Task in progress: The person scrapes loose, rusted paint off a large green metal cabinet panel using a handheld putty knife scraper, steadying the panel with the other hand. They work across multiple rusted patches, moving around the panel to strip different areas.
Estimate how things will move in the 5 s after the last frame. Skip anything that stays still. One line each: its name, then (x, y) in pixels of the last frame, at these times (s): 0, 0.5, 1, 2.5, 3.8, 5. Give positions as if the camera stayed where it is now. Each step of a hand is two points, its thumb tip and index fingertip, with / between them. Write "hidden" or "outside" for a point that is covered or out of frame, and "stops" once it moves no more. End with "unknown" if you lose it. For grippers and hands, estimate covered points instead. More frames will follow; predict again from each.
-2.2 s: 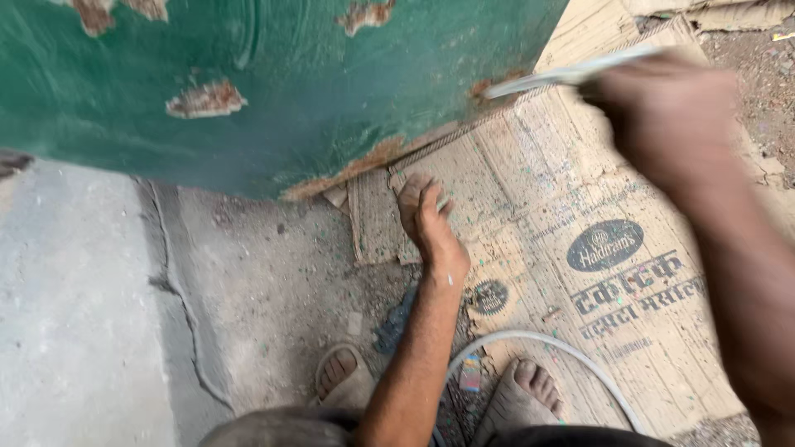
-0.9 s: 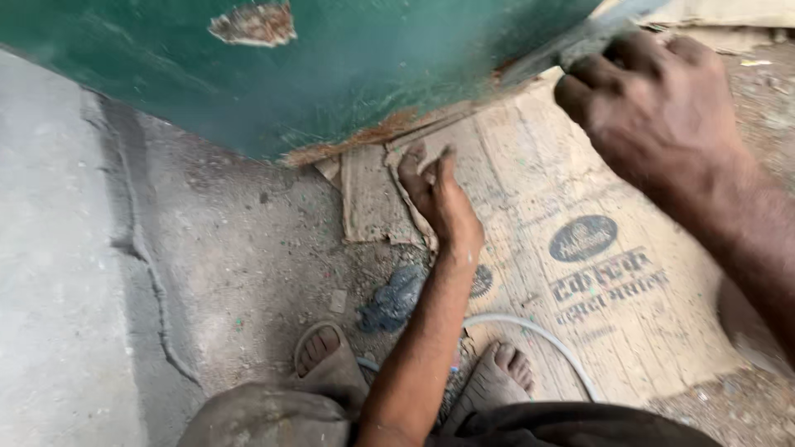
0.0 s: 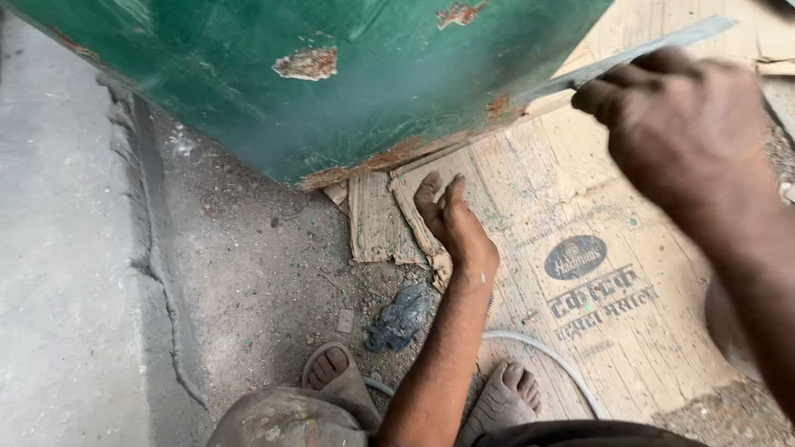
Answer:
metal T-shaped putty scraper: (621, 62) (574, 87) (591, 138) (554, 143) (542, 129) (498, 148)
left hand: (459, 183)/(438, 173) (434, 185)/(411, 180) (455, 152)/(430, 140) (412, 60)/(413, 11) (402, 49)/(404, 1) (427, 65)/(423, 7)
right hand: (600, 97)/(580, 96) (584, 121)/(557, 117) (618, 133)/(621, 127) (561, 156)/(562, 149) (549, 145)/(550, 134) (496, 158)/(494, 156)

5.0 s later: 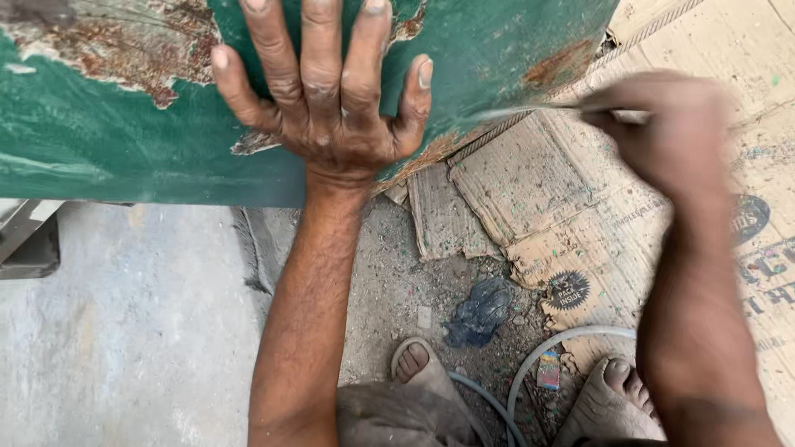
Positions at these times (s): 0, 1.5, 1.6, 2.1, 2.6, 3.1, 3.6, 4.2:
metal T-shaped putty scraper: (565, 108) (591, 68) (619, 25) (510, 13) outside (542, 8) (664, 68) (511, 89)
left hand: (412, 70)/(376, 16) outside outside outside outside outside (333, 262)/(402, 237) (488, 106)/(478, 132)
right hand: (564, 121)/(562, 119) (661, 66)/(680, 62) (688, 35)/(706, 22) outside outside (620, 19)/outside (646, 143)/(640, 121) (502, 129)/(501, 107)

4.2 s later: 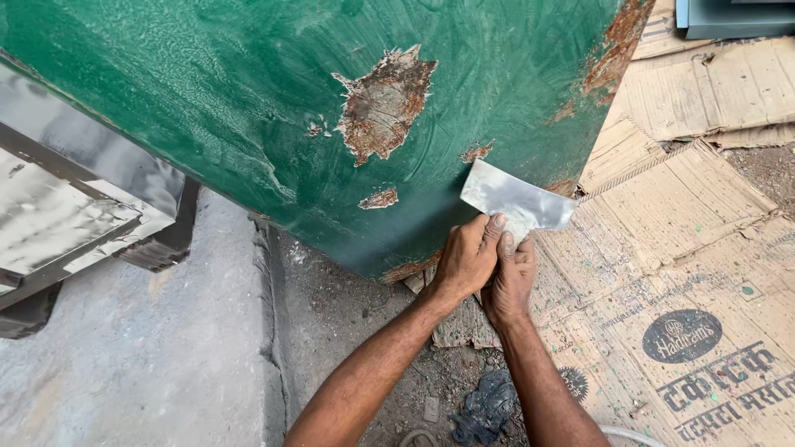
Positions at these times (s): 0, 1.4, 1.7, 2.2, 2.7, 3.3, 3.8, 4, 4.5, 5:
metal T-shaped putty scraper: (515, 211) (566, 134) (523, 112) (446, 134) (477, 136) (686, 147) (572, 184) (586, 180) (474, 156) (554, 174)
left hand: (501, 219)/(491, 238) (530, 205)/(557, 206) (561, 352)/(572, 342) (623, 398)/(641, 354) unknown
right hand: (509, 237)/(507, 224) (638, 180)/(628, 171) (546, 102)/(564, 82) (503, 111)/(513, 91) (483, 117)/(497, 95) (659, 152)/(647, 145) (514, 230)/(511, 221) (536, 225)/(535, 219) (459, 182)/(460, 160) (453, 183)/(451, 190)

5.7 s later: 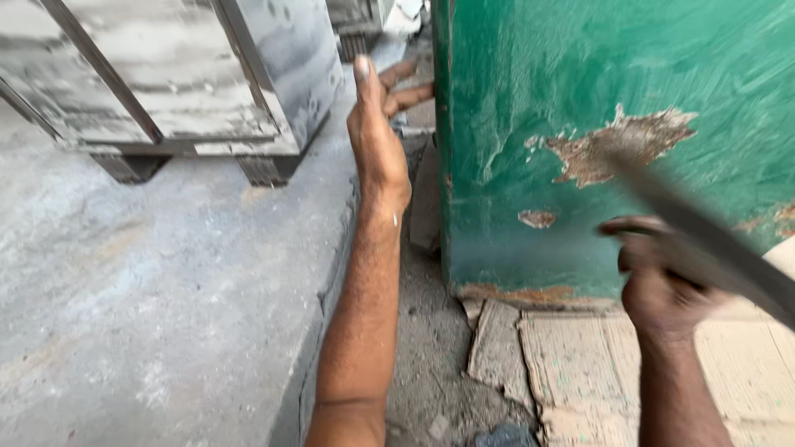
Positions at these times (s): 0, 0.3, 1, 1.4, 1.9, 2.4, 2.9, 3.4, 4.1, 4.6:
metal T-shaped putty scraper: (702, 242) (755, 241) (682, 221) (685, 177) (784, 136) (638, 187) (743, 156) (631, 194) (710, 239) (697, 218)
left hand: (357, 73)/(407, 56) (362, 75)/(408, 63) (366, 68)/(410, 61) (371, 73)/(408, 65) (374, 77)/(408, 68) (365, 70)/(404, 61) (361, 73)/(409, 59) (359, 75)/(412, 58) (359, 69)/(409, 63) (364, 76)/(408, 61)
right hand: (604, 222)/(605, 210) (629, 213)/(621, 211) (615, 216)/(626, 212) (647, 208)/(650, 218) (694, 209)/(682, 216) (652, 179)/(651, 174) (634, 200)/(625, 208) (585, 222)/(590, 216) (661, 222)/(630, 225) (641, 246)/(631, 246)

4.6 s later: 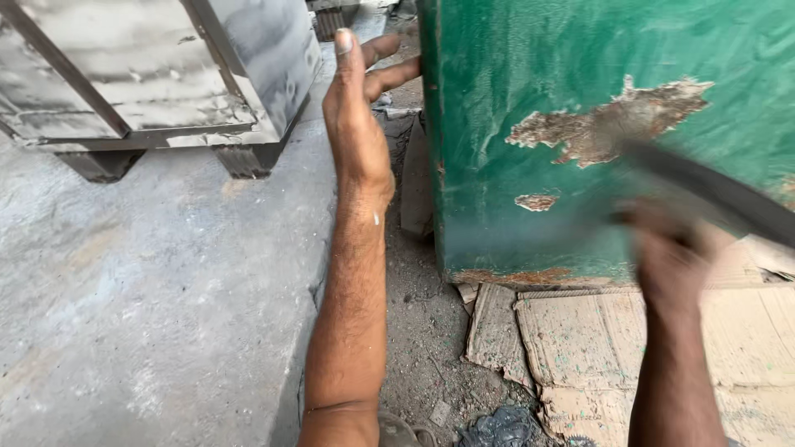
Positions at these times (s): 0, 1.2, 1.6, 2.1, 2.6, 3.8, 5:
metal T-shaped putty scraper: (702, 192) (642, 196) (603, 180) (622, 169) (596, 161) (582, 207) (640, 215)
left hand: (341, 56)/(389, 36) (488, 211)/(502, 212) (568, 181)/(556, 223) (595, 159)/(586, 185) (548, 172)/(535, 215) (570, 193)/(555, 217) (564, 167)/(537, 109)
right hand: (644, 224)/(633, 225) (607, 231)/(615, 216) (575, 221)/(588, 200) (596, 203)/(617, 174) (562, 214)/(579, 205) (563, 231)/(560, 215) (686, 249)/(681, 241)

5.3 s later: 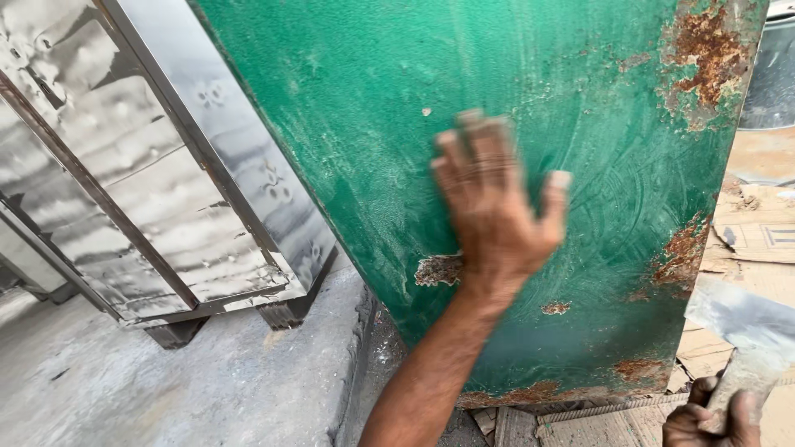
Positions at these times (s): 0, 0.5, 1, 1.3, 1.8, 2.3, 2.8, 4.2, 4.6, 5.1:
metal T-shaped putty scraper: (755, 335) (675, 319) (699, 348) outside (618, 208) (598, 201) (590, 179) outside outside (725, 87)
left hand: (555, 178)/(492, 127) (522, 151)/(471, 86) (455, 128)/(420, 59) (420, 142)/(411, 94) (409, 146)/(399, 104) (417, 149)/(409, 103) (415, 150)/(409, 105) (529, 161)/(521, 97) (391, 168)/(330, 165) (375, 182)/(331, 176)
right hand: (750, 397)/(741, 376) (660, 388)/(645, 370) (610, 355)/(624, 323) (600, 350)/(638, 311) (551, 242)/(580, 218) (549, 243)/(559, 229) (557, 217)/(568, 206) (627, 224)/(638, 189) (674, 148)/(631, 150) (590, 138)/(588, 138)

